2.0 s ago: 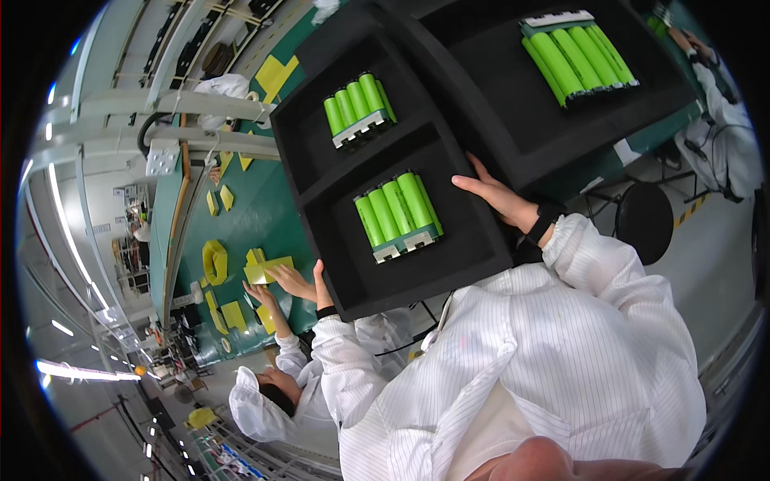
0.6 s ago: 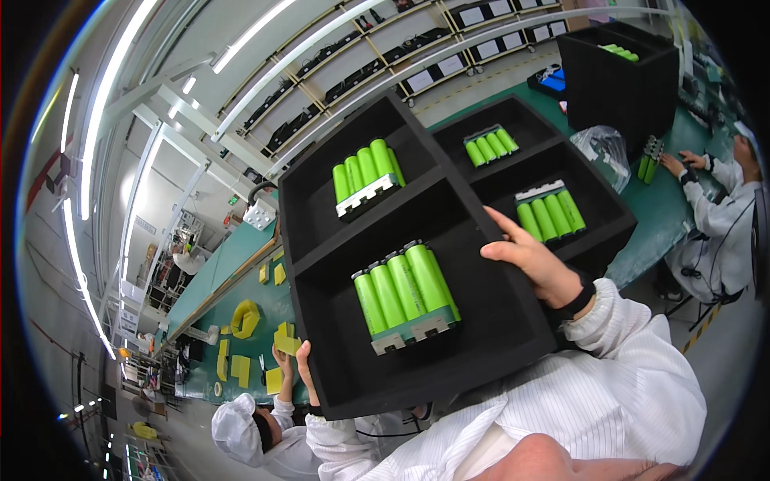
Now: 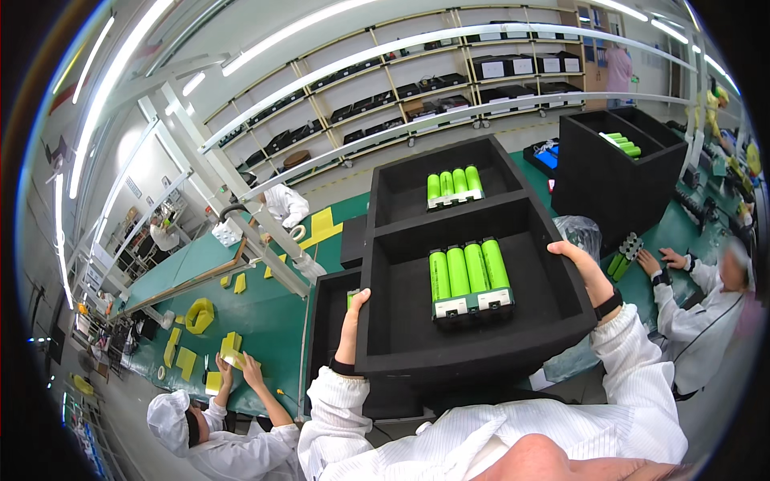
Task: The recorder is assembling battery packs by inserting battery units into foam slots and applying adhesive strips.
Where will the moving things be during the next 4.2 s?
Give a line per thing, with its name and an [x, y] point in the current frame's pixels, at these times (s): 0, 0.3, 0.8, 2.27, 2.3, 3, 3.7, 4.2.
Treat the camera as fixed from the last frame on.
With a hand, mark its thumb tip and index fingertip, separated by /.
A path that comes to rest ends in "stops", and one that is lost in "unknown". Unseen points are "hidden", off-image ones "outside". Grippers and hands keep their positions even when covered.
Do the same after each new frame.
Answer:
green battery pack: [354, 299] [354, 299] [354, 299] [354, 299] [354, 299] [354, 299] [354, 299] [375, 300]
left hand: [366, 289]/[378, 294] [367, 285]/[386, 289] [353, 350]/[364, 341] [388, 365]/[390, 351] [394, 368]/[391, 353] [395, 328]/[400, 306] [355, 315]/[347, 317] [377, 306]/[370, 316]
right hand: [556, 250]/[546, 241] [554, 245]/[541, 240] [552, 287]/[546, 286] [589, 235]/[577, 228] [605, 225]/[593, 214] [589, 288]/[580, 286] [591, 350]/[585, 346] [587, 426]/[584, 424]

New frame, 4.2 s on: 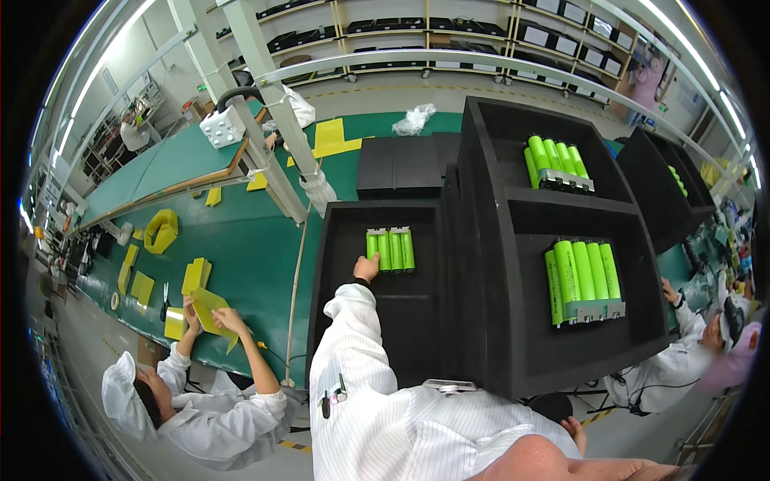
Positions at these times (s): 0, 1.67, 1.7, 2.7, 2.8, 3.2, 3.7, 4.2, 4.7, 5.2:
green battery pack: [390, 249] [327, 371] [333, 387] [616, 437] [624, 428] [621, 405] [604, 352] [580, 323] [590, 312] [592, 314]
left hand: [379, 251]/[365, 260] [315, 393]/[309, 357] [325, 410]/[311, 374] [550, 459]/[562, 421] [572, 445]/[592, 400] [610, 412]/[612, 387] [578, 355]/[569, 343] [549, 343]/[543, 341] [573, 331]/[561, 314] [506, 381]/[500, 372]
right hand: [576, 420]/[571, 416] [520, 467]/[519, 422] [515, 471]/[517, 422] [589, 462]/[608, 413] [598, 448]/[609, 412] [618, 416]/[619, 398] [604, 366]/[605, 344] [582, 343]/[579, 316] [582, 325]/[583, 300] [584, 346]/[586, 331]

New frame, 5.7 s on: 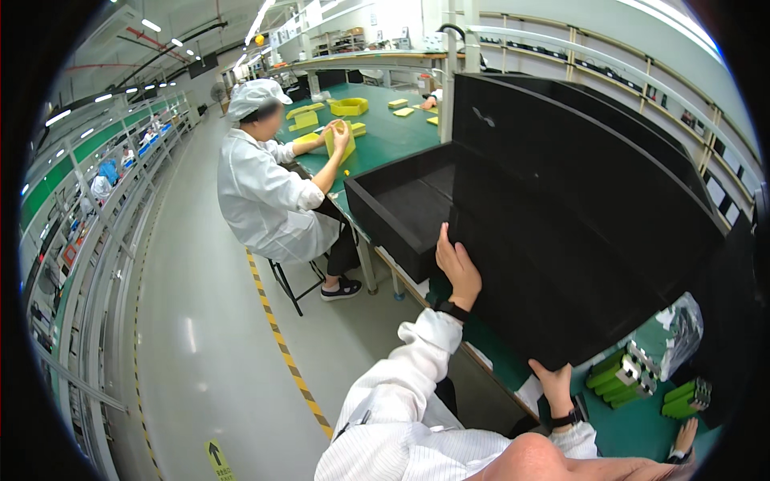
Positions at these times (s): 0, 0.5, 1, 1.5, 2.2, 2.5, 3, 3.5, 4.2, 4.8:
black foam tray with two green battery packs: [590, 138] [590, 138] [590, 138] [590, 138] [590, 138] [590, 138] [590, 138] [590, 138] [590, 138] [570, 161]
black foam tray: [403, 202] [403, 202] [403, 202] [395, 199] [419, 136] [412, 122] [444, 60] [681, 117] [617, 88] [533, 62]
stack of black foam trays: [553, 253] [566, 249] [558, 251] [549, 253] [549, 253] [549, 253] [549, 253] [549, 253] [549, 253] [523, 250]
left hand: [459, 242]/[444, 225] [466, 237]/[453, 219] [442, 254]/[430, 226] [434, 214]/[417, 215] [316, 198]/[324, 200] [308, 213]/[316, 224] [299, 324]/[268, 302] [394, 424]/[351, 391] [677, 24]/[640, 18] [424, 224]/[433, 225]
right hand: [530, 364]/[544, 348] [538, 359]/[548, 346] [539, 356]/[551, 346] [545, 359]/[564, 340] [524, 358]/[566, 326] [526, 354]/[579, 327] [557, 387]/[606, 358] [619, 405]/[671, 367] [593, 414]/[631, 371] [601, 299]/[590, 281]

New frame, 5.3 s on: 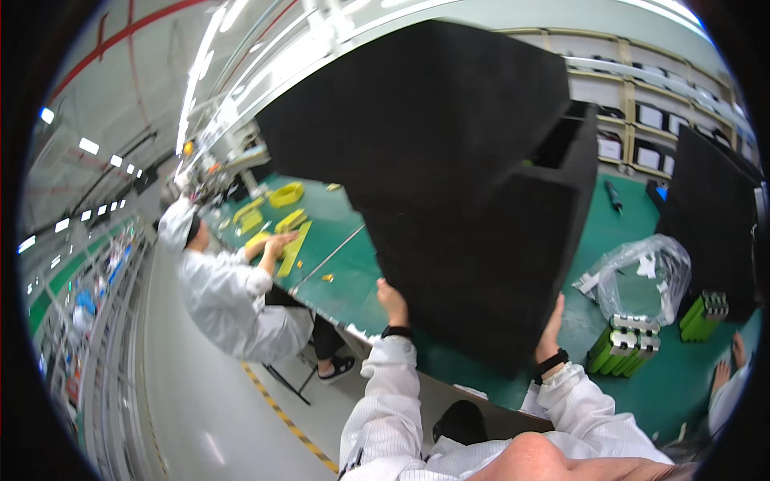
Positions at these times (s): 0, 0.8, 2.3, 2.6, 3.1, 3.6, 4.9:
black foam tray with two green battery packs: [505, 186] [527, 207] [508, 159] stops
green battery pack: [623, 345] [623, 345] [623, 345] [608, 338] [598, 335] stops
black foam tray: [415, 108] [425, 112] [405, 94] stops
stack of black foam trays: [469, 277] [499, 309] [511, 247] stops
left hand: [378, 277]/[390, 278] [372, 330]/[387, 317] [506, 361]/[504, 337] [576, 362]/[579, 323] [572, 358]/[575, 336] [579, 362]/[587, 339] [578, 366]/[584, 338]
right hand: [563, 296]/[545, 284] [564, 296]/[551, 286] [559, 463]/[533, 444] [634, 437]/[640, 420] [629, 416]/[631, 415] [640, 304]/[648, 291] [624, 299]/[631, 294]

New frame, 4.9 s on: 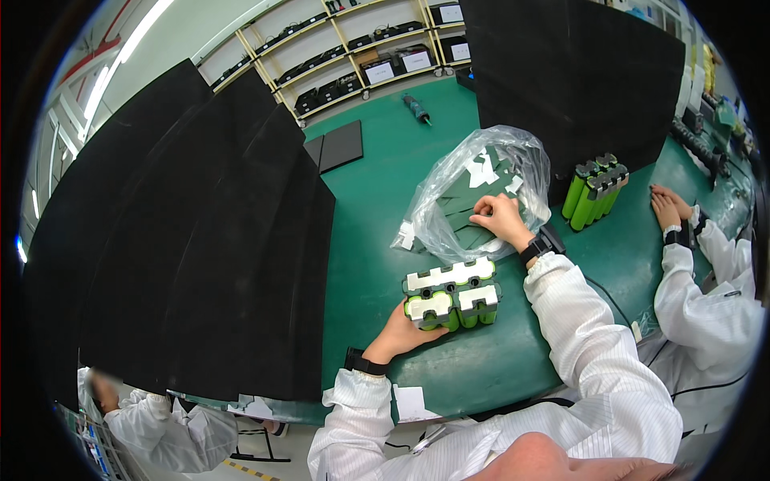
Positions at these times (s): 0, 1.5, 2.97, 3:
green adhesive strip: hidden [545, 253] [475, 355] [475, 357]
left hand: [446, 333]/[437, 298] [445, 329]/[434, 298] [464, 365]/[466, 362] [464, 364]/[467, 362]
right hand: [472, 220]/[478, 210] [582, 257]/[581, 259] [479, 366]/[476, 363] [480, 366]/[477, 364]

